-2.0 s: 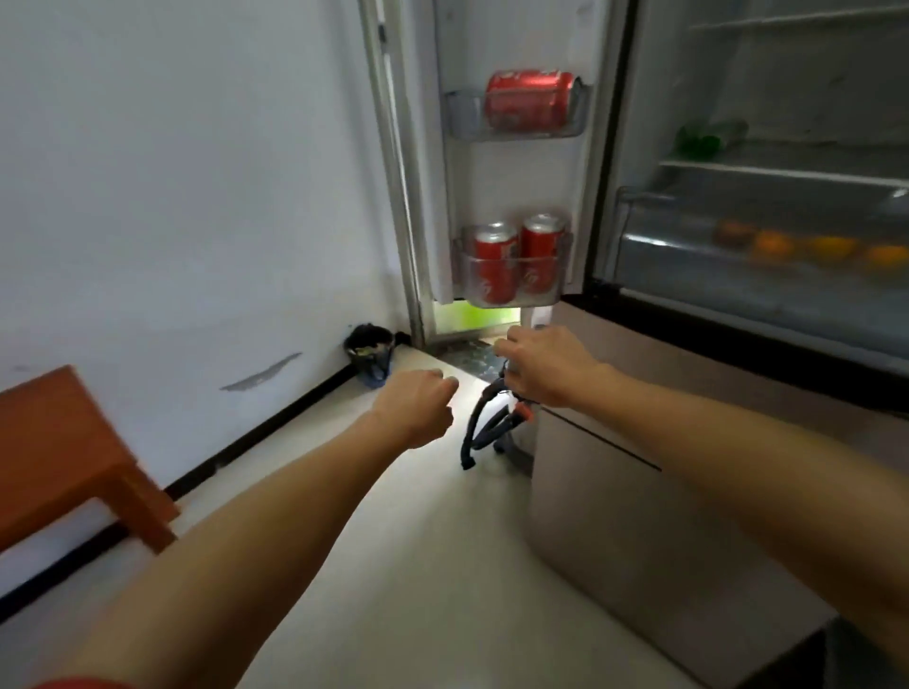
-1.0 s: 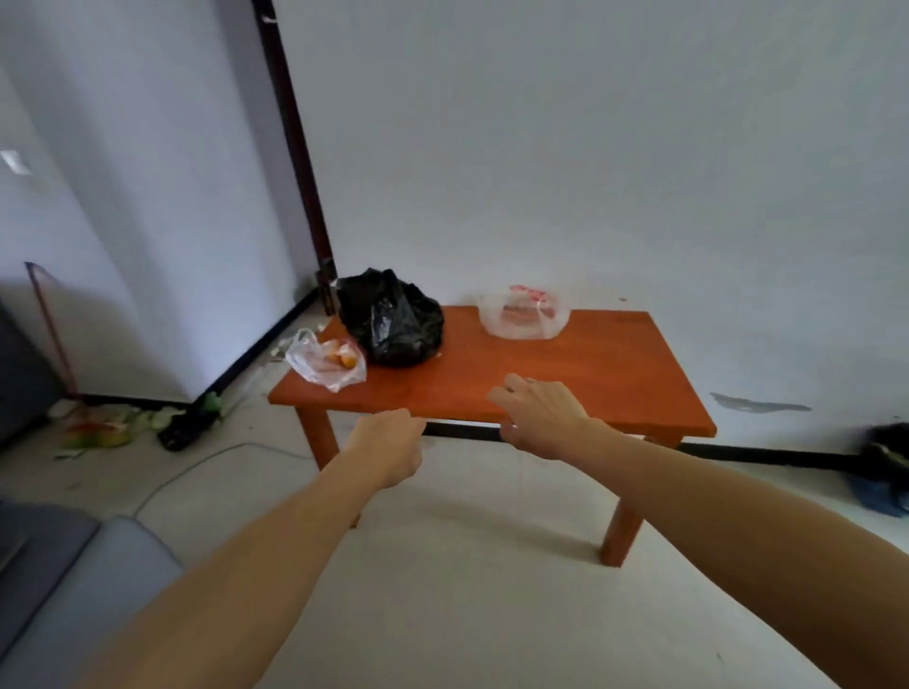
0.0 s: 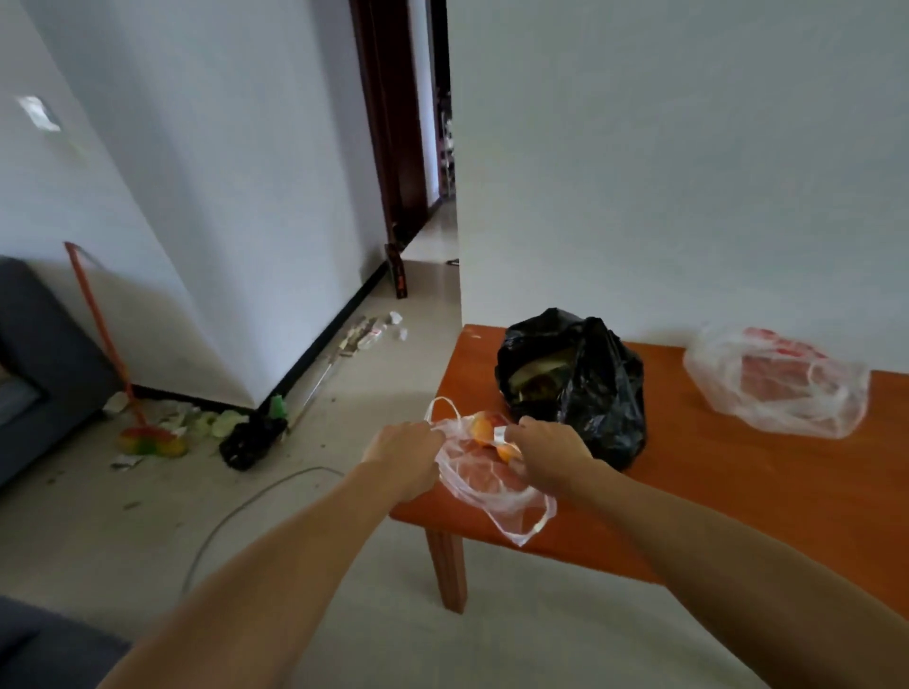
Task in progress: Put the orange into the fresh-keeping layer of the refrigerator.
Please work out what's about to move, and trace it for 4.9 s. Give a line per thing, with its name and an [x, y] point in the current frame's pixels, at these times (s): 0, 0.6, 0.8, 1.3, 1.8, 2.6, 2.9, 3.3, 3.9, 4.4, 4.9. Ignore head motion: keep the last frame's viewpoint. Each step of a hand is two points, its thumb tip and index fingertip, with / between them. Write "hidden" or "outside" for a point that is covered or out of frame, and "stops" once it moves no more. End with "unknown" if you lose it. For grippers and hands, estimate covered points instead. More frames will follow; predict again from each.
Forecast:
orange: [480, 428] [480, 428] [480, 428] [483, 434] [477, 434] [818, 661] outside hidden hidden hidden hidden
orange: [507, 450] [507, 450] [507, 450] [517, 457] [531, 473] outside hidden hidden hidden hidden hidden
left hand: [437, 452]/[438, 439] [463, 444]/[470, 438] [472, 435]/[489, 411] [480, 447]/[500, 418] [471, 450]/[499, 421] [769, 670]/[883, 676] outside unknown
right hand: [501, 455]/[507, 435] [516, 447]/[527, 436] [519, 445]/[532, 423] [491, 453]/[519, 438] [500, 452]/[533, 450] outside unknown

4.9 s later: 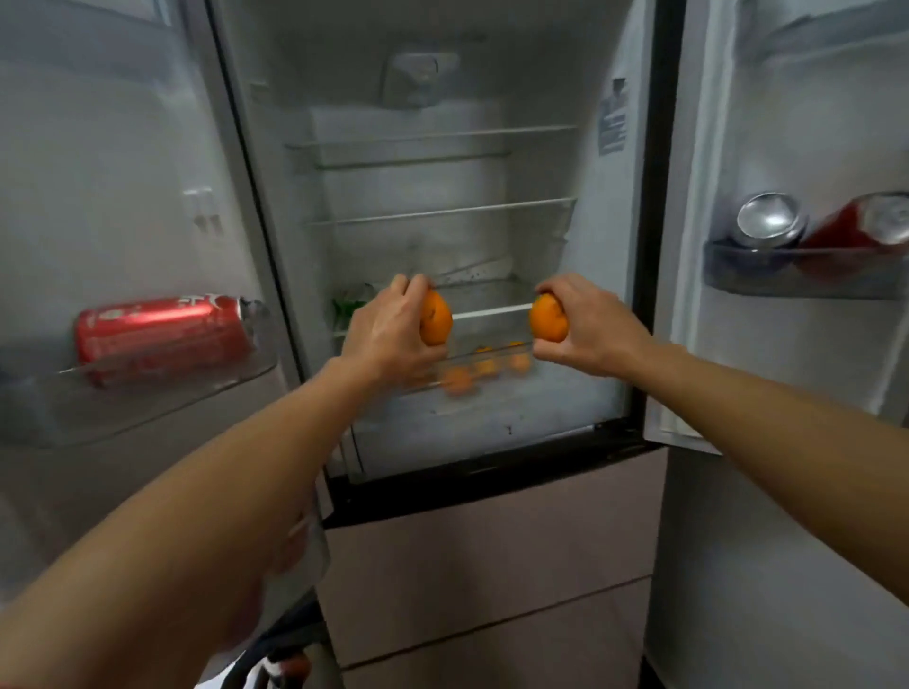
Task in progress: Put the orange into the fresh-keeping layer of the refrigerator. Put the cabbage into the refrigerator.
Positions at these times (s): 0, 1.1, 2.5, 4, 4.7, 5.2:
orange: [433, 318] [399, 392] hidden hidden hidden hidden
orange: [550, 317] [492, 367] hidden hidden hidden hidden
clear plastic fridge drawer: [483, 405] [483, 405] [476, 368] [481, 345] [481, 345] hidden
left hand: [447, 348]/[427, 295] [407, 401]/[404, 387] [435, 324]/[418, 341] [429, 430]/[419, 423] unknown
right hand: [534, 349]/[538, 295] [489, 378]/[477, 365] [498, 306]/[510, 323] [485, 387]/[480, 372] outside unknown

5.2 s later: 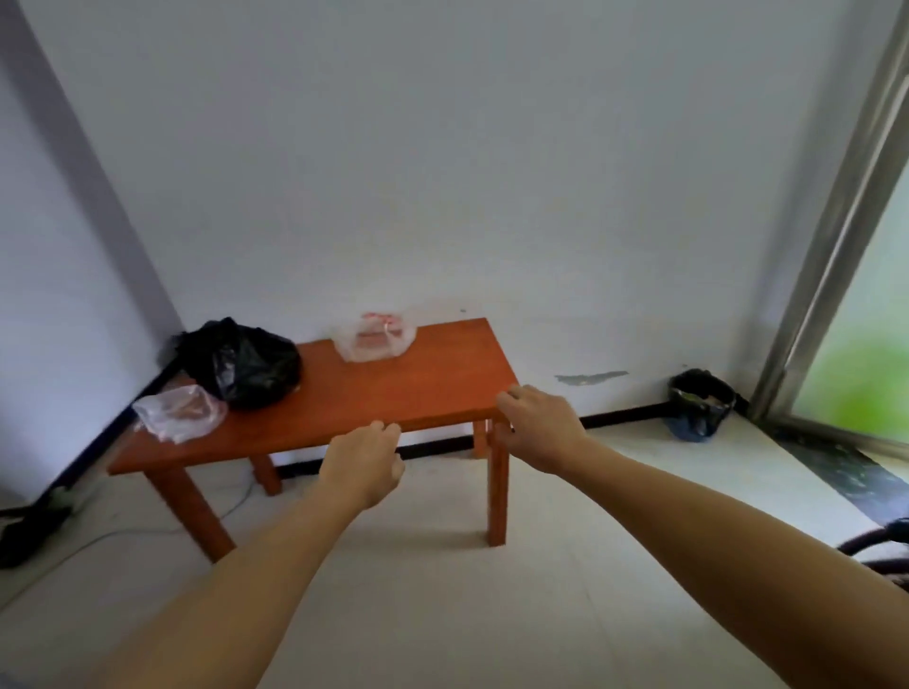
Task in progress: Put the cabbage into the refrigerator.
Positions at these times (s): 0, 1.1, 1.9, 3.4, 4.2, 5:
pale green cabbage: hidden hidden hidden [259, 388] [231, 363] [253, 371]
black plastic bag: [239, 364] [239, 364] [230, 355] [252, 359] [245, 354] [227, 337]
left hand: [402, 448]/[395, 446] [186, 355]/[186, 352] [208, 330]/[215, 322] [230, 352]/[245, 343] [225, 369]/[237, 358] [268, 366]/[280, 372]
right hand: [495, 417]/[497, 407] [236, 334]/[235, 325] [237, 331]/[236, 326] [285, 368]/[290, 362] [223, 362]/[237, 363] [255, 371]/[284, 373]

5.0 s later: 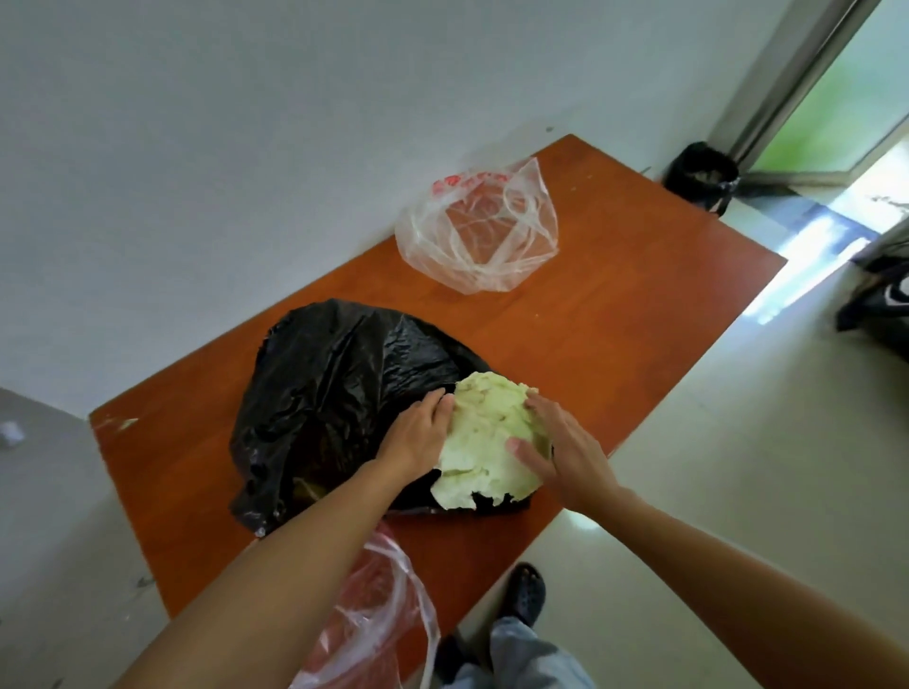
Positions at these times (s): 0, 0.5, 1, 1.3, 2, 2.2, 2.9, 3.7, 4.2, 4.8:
pale green cabbage: [487, 438] [521, 427] [601, 419] outside outside outside outside outside outside outside
left hand: [451, 396]/[443, 386] [503, 384]/[487, 369] [586, 378]/[562, 331] outside/[859, 283] outside outside outside unknown
right hand: [511, 439]/[524, 398] [549, 403]/[548, 382] [635, 405]/[646, 361] outside outside outside outside unknown

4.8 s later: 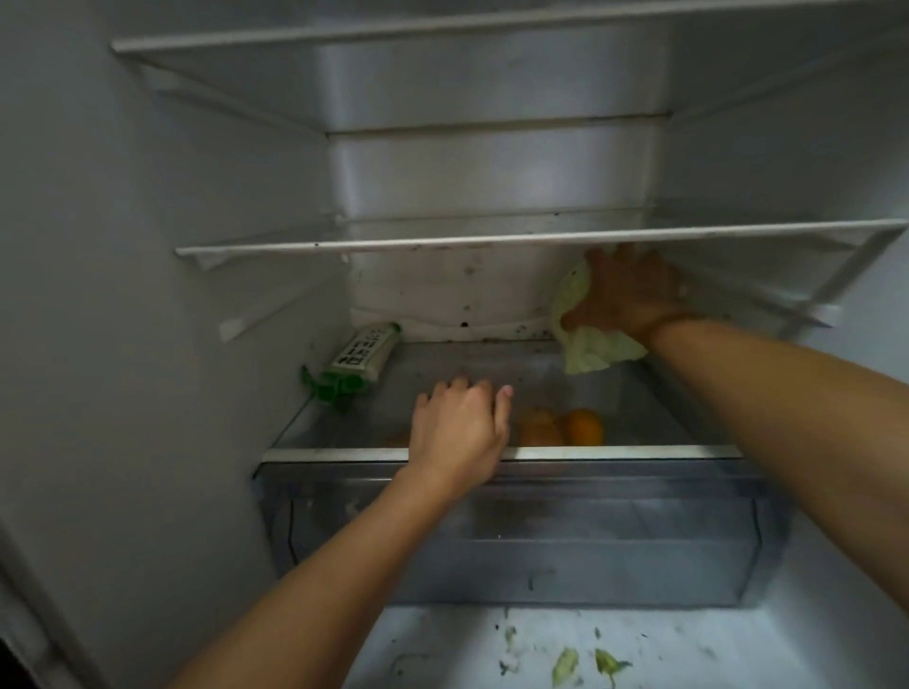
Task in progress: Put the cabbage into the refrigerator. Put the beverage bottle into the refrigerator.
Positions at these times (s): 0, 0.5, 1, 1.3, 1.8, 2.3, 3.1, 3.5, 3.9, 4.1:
left hand: [504, 385]/[486, 406] [507, 389]/[483, 410] [499, 388]/[482, 409] [494, 485]/[476, 486] unknown
right hand: [564, 322]/[594, 255] [560, 311]/[599, 246] [604, 392]/[622, 347] [590, 492]/[601, 460] outside unknown

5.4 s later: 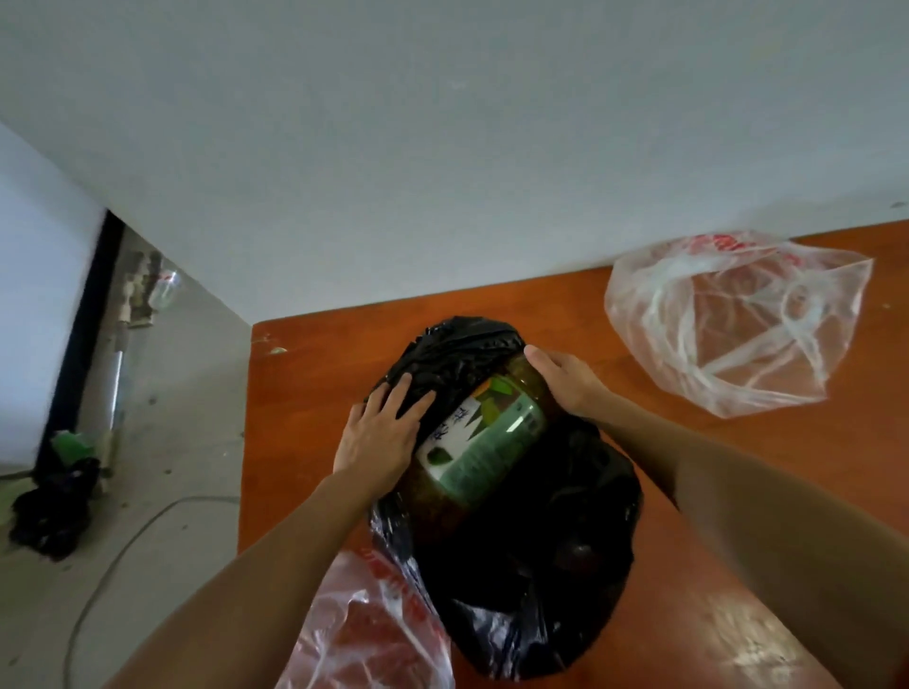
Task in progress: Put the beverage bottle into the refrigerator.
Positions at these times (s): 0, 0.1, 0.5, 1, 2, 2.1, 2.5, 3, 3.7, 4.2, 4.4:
yellow beverage bottle with green label: [476, 440] [476, 440] [463, 462] [447, 471] [469, 423] [475, 425] [471, 424] [451, 428] [518, 461] outside outside
black plastic bag: [511, 519] [512, 516] [522, 523] [503, 524] [512, 566] [512, 566] [512, 566] [512, 566] [512, 566] [512, 566] hidden
left hand: [419, 419]/[430, 381] [417, 420]/[428, 381] [377, 488]/[389, 430] [350, 514]/[371, 446] [401, 354]/[415, 350] [406, 359]/[421, 354] [373, 356]/[394, 348] [351, 377]/[367, 382] [389, 465]/[418, 405] unknown
right hand: [528, 346]/[529, 384] [529, 342]/[525, 382] [462, 460]/[432, 429] [479, 516]/[428, 440] [542, 395]/[528, 402] [559, 424]/[549, 447] [571, 448]/[574, 454] [538, 389]/[529, 398] [639, 430]/[625, 422] unknown

